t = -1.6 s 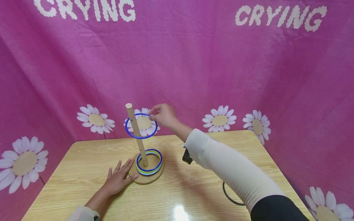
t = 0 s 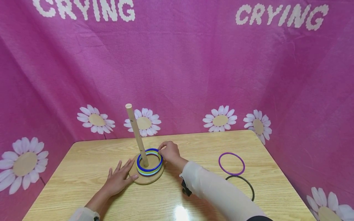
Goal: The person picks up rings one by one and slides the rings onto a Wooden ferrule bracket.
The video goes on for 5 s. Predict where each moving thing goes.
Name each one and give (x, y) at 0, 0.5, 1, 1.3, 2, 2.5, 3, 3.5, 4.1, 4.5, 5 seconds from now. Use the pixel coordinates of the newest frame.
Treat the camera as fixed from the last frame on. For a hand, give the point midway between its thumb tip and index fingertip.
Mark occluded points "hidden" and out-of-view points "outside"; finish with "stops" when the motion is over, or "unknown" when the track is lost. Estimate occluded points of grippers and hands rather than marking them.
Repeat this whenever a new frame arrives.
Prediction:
right hand: (162, 150) (162, 150) (165, 148) (169, 147) (183, 148) (197, 150) (215, 149) (229, 149) (231, 151) stops

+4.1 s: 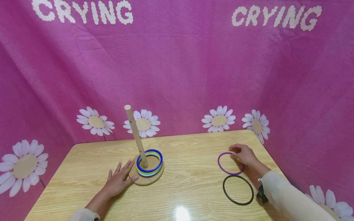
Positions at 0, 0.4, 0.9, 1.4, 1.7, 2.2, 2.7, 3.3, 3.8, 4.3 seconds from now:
purple plastic ring: (231, 164) (231, 163) (231, 164) (230, 163) (229, 162) (228, 160) (220, 151) (201, 136) (183, 122) (164, 108)
right hand: (230, 150) (229, 151) (229, 151) (230, 151) (229, 151) (229, 149) (221, 141) (204, 126) (187, 113) (170, 99)

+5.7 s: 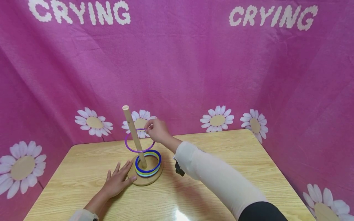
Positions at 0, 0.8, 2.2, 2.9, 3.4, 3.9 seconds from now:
purple plastic ring: (140, 141) (147, 157) (148, 160) stops
right hand: (150, 129) (157, 146) (160, 148) (164, 147) (172, 149) (184, 151)

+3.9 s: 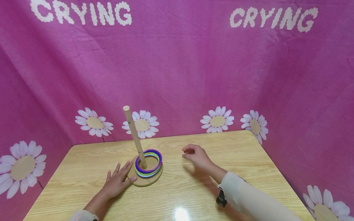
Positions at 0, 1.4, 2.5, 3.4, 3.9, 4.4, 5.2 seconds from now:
black plastic ring: (237, 190) (237, 190) (226, 186) (222, 180) (212, 169) (194, 151) (162, 119)
right hand: (185, 151) (221, 171) (222, 171) (220, 167) (212, 157) (196, 139) (167, 109)

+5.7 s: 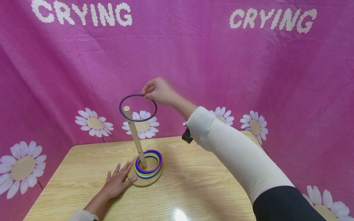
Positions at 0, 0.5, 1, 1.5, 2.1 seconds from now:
black plastic ring: (138, 108) (138, 122) (143, 144) (147, 156) (148, 160)
right hand: (148, 98) (148, 113) (153, 133) (157, 146) (159, 149)

